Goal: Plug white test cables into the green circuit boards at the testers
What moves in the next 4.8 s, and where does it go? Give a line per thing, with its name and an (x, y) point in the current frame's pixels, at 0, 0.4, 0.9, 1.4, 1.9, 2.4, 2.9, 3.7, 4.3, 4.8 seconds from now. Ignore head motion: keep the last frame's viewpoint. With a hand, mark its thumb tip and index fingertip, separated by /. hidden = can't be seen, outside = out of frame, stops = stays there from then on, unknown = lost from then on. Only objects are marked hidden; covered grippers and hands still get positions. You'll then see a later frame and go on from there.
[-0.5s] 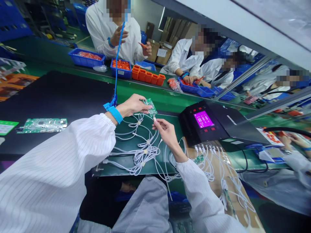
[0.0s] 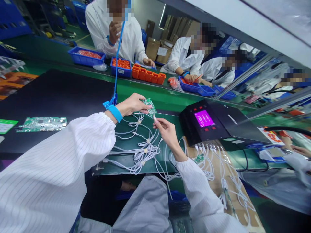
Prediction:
green circuit board: (150, 107) (150, 108) (150, 108) (149, 110) (152, 109) (152, 109) (153, 109) (157, 106) stops
white test cable: (166, 175) (166, 175) (166, 175) (166, 175) (166, 175) (166, 175) (166, 175) (166, 175) (164, 172) (165, 156)
left hand: (153, 108)/(149, 100) (151, 108)/(149, 107) (154, 111)/(151, 106) (154, 113)/(148, 107) (154, 109)/(151, 105) (154, 110)/(149, 107) (155, 110)/(150, 107) (159, 105)/(156, 99) (158, 107)/(154, 99) (156, 107)/(153, 99)
right hand: (154, 121)/(153, 120) (154, 121)/(153, 119) (154, 121)/(152, 120) (151, 122)/(150, 122) (163, 145)/(162, 147) (150, 136)/(153, 136) (152, 136)/(151, 135) (158, 144)/(154, 144) (160, 164)/(160, 167) (168, 157)/(168, 156)

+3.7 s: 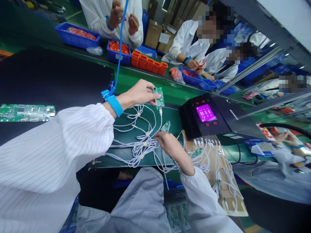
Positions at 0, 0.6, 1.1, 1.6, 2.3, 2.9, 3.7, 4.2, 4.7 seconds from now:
white test cable: (160, 122) (160, 122) (159, 121) (159, 124) (160, 123) (156, 120) (154, 119) (151, 123) hidden
white test cable: (164, 167) (163, 165) (166, 151) (168, 140) (172, 126) (165, 115) (164, 112) stops
left hand: (162, 97)/(158, 90) (160, 99)/(156, 90) (158, 98)/(155, 90) (158, 101)/(157, 98) (160, 101)/(158, 97) (159, 105)/(160, 106) (157, 105)/(160, 104) (157, 106)/(157, 108) unknown
right hand: (158, 138)/(154, 138) (158, 157)/(158, 160) (168, 151)/(168, 150) (174, 130)/(168, 124) (173, 122)/(170, 121) (164, 111)/(161, 107) (162, 106)/(160, 106) stops

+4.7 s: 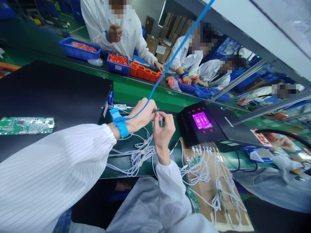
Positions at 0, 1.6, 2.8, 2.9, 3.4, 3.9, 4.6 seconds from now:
green circuit board: (156, 111) (144, 115) (145, 120) stops
long green circuit board: (26, 126) hidden (23, 123) (24, 124) (121, 131) (144, 135) (135, 147)
white test cable: hidden hidden (134, 134) (134, 133) (145, 143) (155, 154) (155, 152)
right hand: (158, 114)/(156, 115) (145, 117)/(144, 116) (138, 135)/(135, 136) (139, 134)/(135, 135) (142, 144)/(138, 141) (155, 154)/(150, 154) (156, 152)/(148, 154)

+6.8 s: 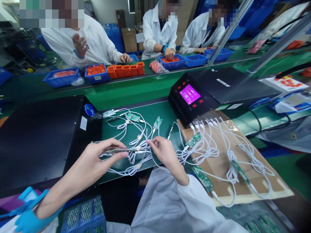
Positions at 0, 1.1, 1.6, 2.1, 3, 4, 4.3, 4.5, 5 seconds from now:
long green circuit board: (116, 151) (122, 150) (123, 146) (123, 144) (131, 137) (126, 139) stops
white test cable: (142, 152) (147, 150) (146, 149) (146, 148) (146, 144) (137, 147) stops
left hand: (130, 151)/(126, 151) (135, 150)/(134, 150) (136, 147)/(135, 145) (136, 145)/(136, 145) (135, 138)/(132, 140) (131, 139)/(130, 136) (131, 140)/(130, 137) (130, 139)/(129, 136) (128, 138)/(129, 137)
right hand: (146, 139)/(151, 146) (137, 140)/(140, 126) (142, 138)/(140, 130) (142, 139)/(140, 131) (139, 133)/(135, 136) (135, 138)/(127, 134) (135, 138)/(126, 134) (135, 138)/(125, 133) (134, 138)/(127, 132)

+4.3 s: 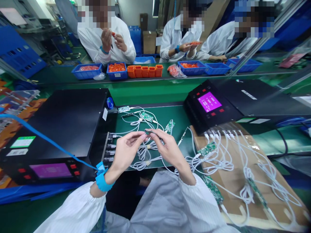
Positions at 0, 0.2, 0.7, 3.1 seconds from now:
left hand: (149, 136)/(146, 133) (148, 135)/(145, 133) (146, 134)/(144, 134) (57, 121)/(63, 119)
right hand: (151, 135)/(143, 130) (151, 135)/(142, 129) (150, 135)/(144, 128) (127, 135)/(126, 131)

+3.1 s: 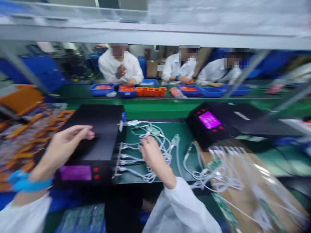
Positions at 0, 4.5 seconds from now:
green circuit board: (175, 140) (202, 138)
right hand: (139, 146)/(137, 142) (196, 135)/(193, 132)

